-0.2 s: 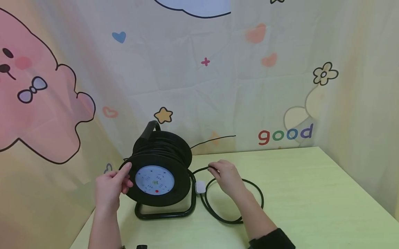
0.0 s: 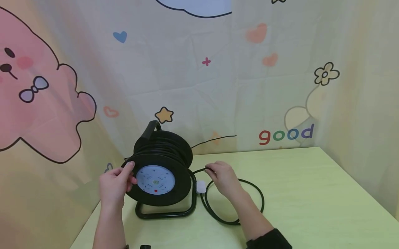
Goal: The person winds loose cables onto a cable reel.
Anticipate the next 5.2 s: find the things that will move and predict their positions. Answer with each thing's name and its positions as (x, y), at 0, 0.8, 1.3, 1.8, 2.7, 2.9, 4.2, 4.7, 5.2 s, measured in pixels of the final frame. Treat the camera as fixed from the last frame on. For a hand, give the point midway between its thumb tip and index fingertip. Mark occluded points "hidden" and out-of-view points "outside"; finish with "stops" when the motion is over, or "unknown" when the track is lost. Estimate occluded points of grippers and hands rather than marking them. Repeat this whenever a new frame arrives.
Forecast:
black cable with white plug: (206, 169) (219, 170) (244, 160) (251, 157) (247, 159) (244, 158) (214, 166) (202, 173) (204, 171)
left hand: (140, 167) (140, 166) (140, 166) (140, 166) (145, 162) (150, 163) (182, 174) (188, 183) (189, 184)
right hand: (208, 167) (224, 169) (249, 162) (256, 157) (250, 158) (246, 157) (217, 164) (205, 170) (206, 170)

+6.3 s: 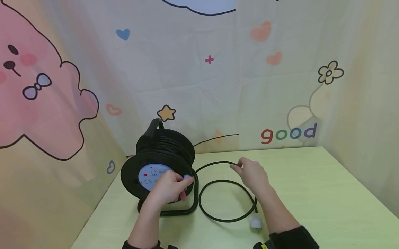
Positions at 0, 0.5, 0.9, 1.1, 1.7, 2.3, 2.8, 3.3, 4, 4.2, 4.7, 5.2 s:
black cable with white plug: (229, 163) (246, 161) (251, 169) (254, 167) (259, 154) (252, 166) (240, 165) (230, 166) (215, 168) (210, 171) (205, 173) (220, 169)
left hand: (191, 183) (192, 185) (192, 186) (193, 186) (192, 187) (190, 194) (185, 201) (174, 204) (160, 203) (155, 202) (148, 199) (147, 198)
right hand: (235, 165) (248, 159) (255, 164) (259, 166) (267, 158) (255, 164) (244, 165) (232, 166) (217, 168) (212, 170) (207, 172) (224, 172)

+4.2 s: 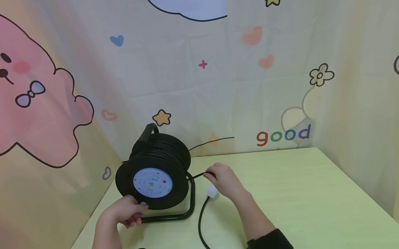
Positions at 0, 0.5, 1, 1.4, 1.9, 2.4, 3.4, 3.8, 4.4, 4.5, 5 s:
black cable with white plug: (205, 174) (200, 176) (216, 172) (229, 170) (250, 164) (247, 162) (227, 161) (218, 165) (206, 171) (204, 172) (213, 169)
left hand: (150, 206) (143, 204) (142, 203) (141, 202) (139, 199) (138, 198) (132, 183) (133, 174) (142, 167) (145, 166) (149, 166)
right hand: (208, 173) (203, 175) (220, 175) (233, 170) (252, 163) (250, 162) (231, 161) (221, 165) (209, 170) (207, 171) unknown

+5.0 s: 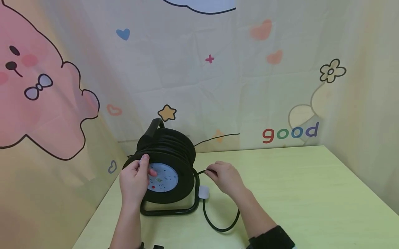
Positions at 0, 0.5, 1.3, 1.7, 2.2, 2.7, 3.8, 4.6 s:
black cable with white plug: (218, 166) (227, 163) (259, 155) (258, 154) (245, 159) (231, 165) (204, 178) (220, 173)
left hand: (155, 161) (155, 161) (154, 161) (155, 161) (170, 163) (183, 169) (191, 189) (191, 190)

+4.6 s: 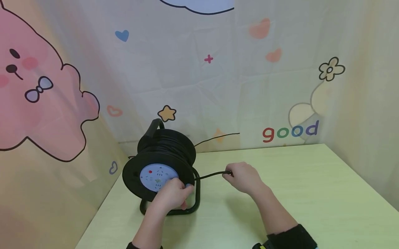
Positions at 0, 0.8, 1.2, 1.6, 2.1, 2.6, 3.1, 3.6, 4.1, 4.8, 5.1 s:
black cable with white plug: (221, 173) (245, 167) (243, 173) (233, 178) (224, 177) (213, 183) (201, 188) (198, 195) (194, 195) (176, 205) (164, 206)
left hand: (192, 190) (191, 191) (189, 194) (183, 200) (168, 203) (153, 200) (141, 191) (140, 190) (138, 187) (138, 171) (140, 165)
right hand: (227, 173) (253, 168) (249, 172) (241, 177) (229, 174) (215, 178) (202, 185) (204, 189) (205, 179) (200, 150) (201, 153)

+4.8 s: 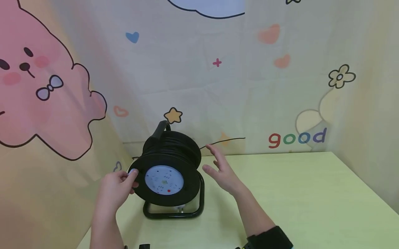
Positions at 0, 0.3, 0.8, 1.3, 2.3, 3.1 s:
black cable with white plug: (181, 208) (169, 209) hidden hidden (131, 157) hidden
left hand: (144, 173) (146, 167) (158, 163) (173, 163) (195, 180) unknown

